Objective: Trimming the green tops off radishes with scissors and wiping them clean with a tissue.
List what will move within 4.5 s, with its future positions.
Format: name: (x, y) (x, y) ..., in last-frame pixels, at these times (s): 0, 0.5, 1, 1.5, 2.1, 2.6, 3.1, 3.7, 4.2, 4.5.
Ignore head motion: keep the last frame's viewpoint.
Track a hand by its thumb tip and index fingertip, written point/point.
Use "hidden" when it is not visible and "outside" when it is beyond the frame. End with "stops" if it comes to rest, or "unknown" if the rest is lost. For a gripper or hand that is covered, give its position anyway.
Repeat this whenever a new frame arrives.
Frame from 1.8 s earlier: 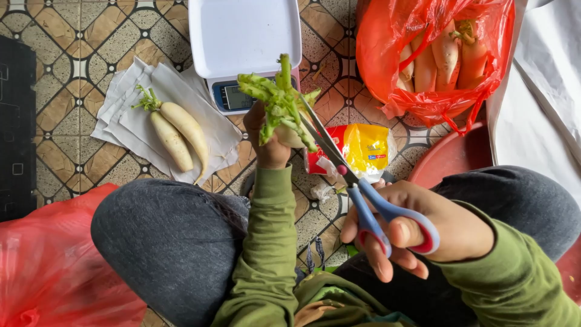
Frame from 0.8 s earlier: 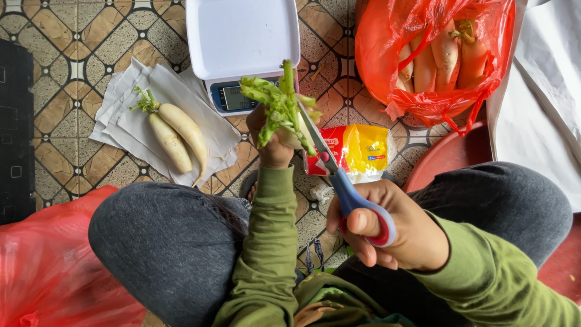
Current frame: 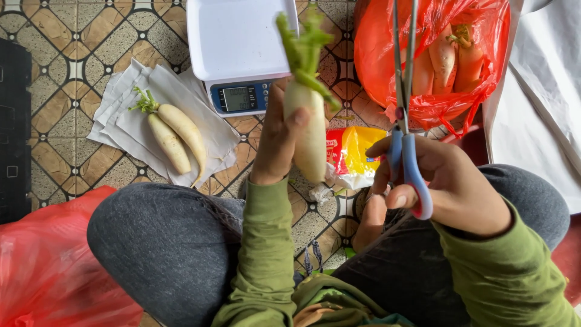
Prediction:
white radish with green stems: (306, 118) (294, 124) (302, 123) (303, 120) (298, 121) (305, 124) (300, 122) (294, 111) (296, 107) (293, 105)
blue-handled scissors: (402, 123) (360, 152) (355, 149) (355, 146) (351, 140) (358, 137) (363, 131) (348, 144) (351, 141) (351, 140)
left hand: (306, 111)/(308, 95) (272, 102)/(309, 89) (297, 109)/(311, 85) (305, 119)/(310, 95) (294, 114)/(304, 88) (305, 120)/(315, 94) (299, 116)/(309, 90) (305, 116)/(298, 89) stops
right hand: (391, 205)/(370, 158) (368, 222)/(352, 204) (345, 209)/(349, 192) (346, 206)/(348, 194) (340, 195)/(342, 195) (346, 193)/(343, 191) (347, 191)/(340, 182) (332, 199)/(347, 186) (338, 189)/(355, 180) (337, 183)/(357, 181)

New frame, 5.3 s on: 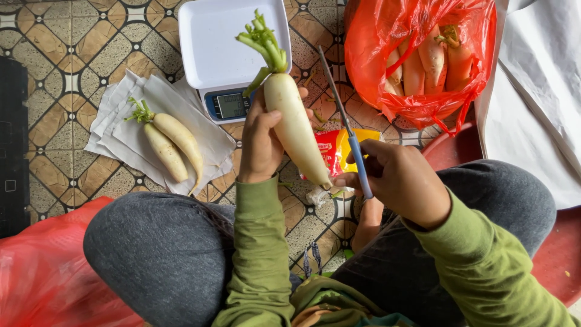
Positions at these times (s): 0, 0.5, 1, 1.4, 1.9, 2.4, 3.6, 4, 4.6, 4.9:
white radish with green stems: (291, 118) (287, 113) (288, 113) (293, 117) (294, 112) (294, 104) (303, 107) stops
blue-handled scissors: (350, 133) (343, 158) (352, 154) (358, 151) (357, 155) (357, 149) (362, 141) (353, 142) (365, 156) (376, 158)
left hand: (281, 112)/(284, 78) (291, 118)/(282, 82) (297, 133)/(290, 88) (298, 132)/(293, 89) (306, 129)/(290, 83) (318, 120)/(287, 75) (321, 122)/(298, 75) (326, 125)/(299, 73) (326, 126)/(296, 77) (323, 120)/(292, 77)
right hand: (338, 175)/(352, 161) (367, 212)/(345, 209) (389, 199)/(357, 211) (381, 207)/(367, 201) (379, 215)/(373, 204) (385, 210)/(362, 205) (373, 181)/(385, 170) (349, 198)/(367, 168) (382, 220)/(361, 199) (395, 226)/(381, 204)

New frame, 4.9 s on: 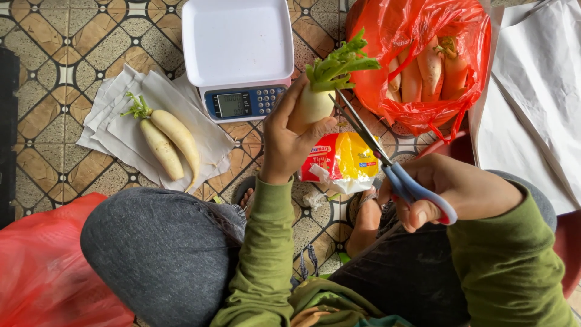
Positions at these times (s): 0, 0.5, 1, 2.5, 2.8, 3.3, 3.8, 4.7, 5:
white radish with green stems: (311, 105) (316, 105) (317, 109) (321, 117) (317, 107) (317, 124) (308, 126) (306, 122) (307, 120)
blue-handled scissors: (383, 160) (371, 187) (390, 170) (388, 156) (383, 160) (383, 162) (385, 135) (388, 103) (382, 99)
left hand: (331, 121)/(303, 78) (335, 127)/(306, 76) (335, 128)/(307, 78) (345, 135)/(324, 87) (336, 127)/(309, 78) (324, 134)/(331, 101) (316, 133)/(322, 98) (318, 135)/(312, 96) (322, 131)/(309, 91)
right hand: (402, 226)/(386, 206) (408, 249)/(400, 230) (425, 232)/(394, 213) (406, 215)/(408, 203) (411, 219)/(397, 205) (404, 188)/(388, 165) (394, 152)/(397, 127) (424, 103)/(414, 85) (413, 101)/(404, 81)

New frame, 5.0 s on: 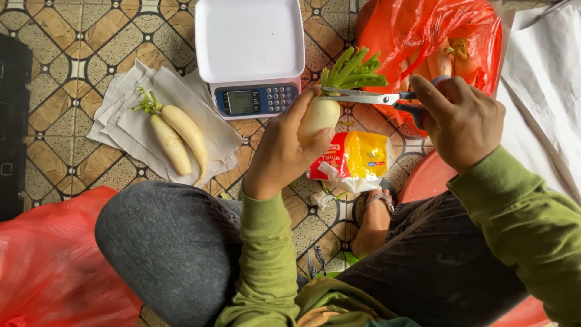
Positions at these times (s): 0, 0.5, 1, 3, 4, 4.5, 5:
white radish with green stems: (319, 117) (320, 111) (317, 133) (300, 125) (277, 132) (308, 138) (343, 139)
blue-handled scissors: (391, 99) (381, 108) (424, 74) hidden hidden hidden hidden
crumpled white tissue: (321, 199) (321, 199) (321, 199) (321, 199) (341, 138) (356, 91) (361, 84)
left hand: (333, 128)/(321, 88) (333, 121)/(326, 86) (308, 116)/(332, 85) (273, 103)/(312, 96) (249, 121)/(293, 95) (282, 121)/(333, 108) (325, 121)/(357, 96)
right hand: (422, 102)/(414, 81) (401, 111)/(399, 100) (440, 120)/(432, 117) (408, 208)/(387, 191) (299, 191)/(300, 189) (374, 90)/(386, 78) (366, 85)/(372, 81)

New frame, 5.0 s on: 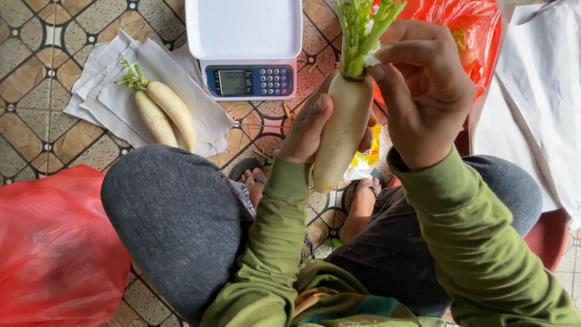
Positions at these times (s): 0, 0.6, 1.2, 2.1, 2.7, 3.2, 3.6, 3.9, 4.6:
white radish with green stems: (345, 120) (362, 122) (366, 97) (359, 92) (352, 90) (356, 91) (348, 88) (350, 89) (354, 100)
crumpled white tissue: (373, 58) (452, 3) (472, 3) (444, 4) (445, 13) (461, 5) (424, 21) (417, 20) (408, 32)
left hand: (328, 99)/(362, 76) (359, 114)/(374, 99) (379, 118)/(370, 77) (373, 111)/(359, 70) (366, 106)/(352, 68) (369, 106)/(355, 67) (361, 93)/(346, 64) (362, 93)/(347, 65) (346, 87)/(360, 72)
right hand: (377, 61)/(383, 57) outside (442, 24)/(453, 21) (427, 20)/(436, 19) (429, 28)/(440, 26) (443, 13)/(450, 13) (376, 54)/(389, 53) (383, 47)/(396, 43) (385, 54)/(384, 60)

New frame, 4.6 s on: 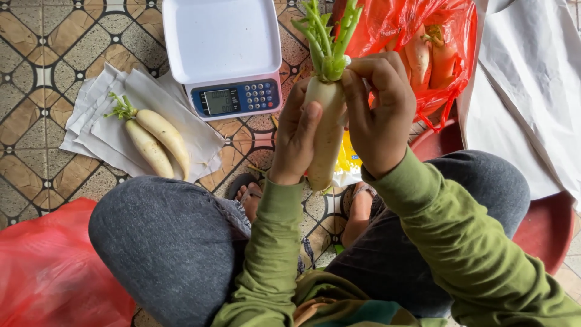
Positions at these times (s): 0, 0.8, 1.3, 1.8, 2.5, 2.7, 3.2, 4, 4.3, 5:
white radish with green stems: (326, 116) (329, 112) (325, 98) (324, 96) (335, 117) (333, 123) (341, 124) (340, 128) (332, 131) (344, 139)
crumpled white tissue: (347, 62) (347, 71) (328, 66) (332, 68) (356, 66) (356, 68) (361, 76) (412, 89) (442, 49) (414, 41)
left hand: (315, 106)/(329, 88) (329, 98)/(323, 77) (328, 103)/(319, 84) (329, 95)/(316, 78) (315, 97)/(332, 82) (316, 93)/(343, 85) (323, 104)/(338, 93) (364, 137)/(343, 112) (321, 108)/(350, 101) (340, 119)/(367, 113)
right hand: (348, 70)/(349, 76) (350, 79)/(348, 73) (335, 70)/(330, 68) (346, 70)/(339, 70) (363, 69)/(359, 70) (357, 74)/(354, 73) (359, 72)/(351, 75) (418, 62)/(412, 59) (455, 25)/(459, 12) (428, 36)/(431, 30)

